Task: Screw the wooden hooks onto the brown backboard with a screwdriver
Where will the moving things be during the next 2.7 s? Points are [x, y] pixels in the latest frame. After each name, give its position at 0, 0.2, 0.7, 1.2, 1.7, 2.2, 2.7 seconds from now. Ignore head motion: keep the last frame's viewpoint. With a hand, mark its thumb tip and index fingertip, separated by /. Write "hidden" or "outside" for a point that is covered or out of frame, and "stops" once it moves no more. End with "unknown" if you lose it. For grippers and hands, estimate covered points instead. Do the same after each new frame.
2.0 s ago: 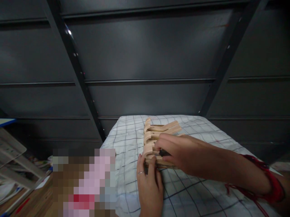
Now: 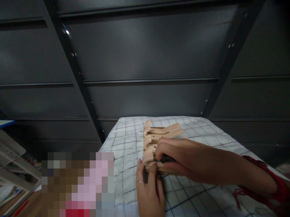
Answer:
black-handled screwdriver: [166, 159] [168, 150] [169, 149] [167, 151] [168, 153] [168, 148] [167, 150]
right hand: [165, 160]/[162, 160] [159, 150]/[164, 150] [163, 146]/[163, 144] [161, 148]/[163, 148] [160, 149]/[165, 151] [162, 146]/[164, 144] [159, 147]/[162, 145]

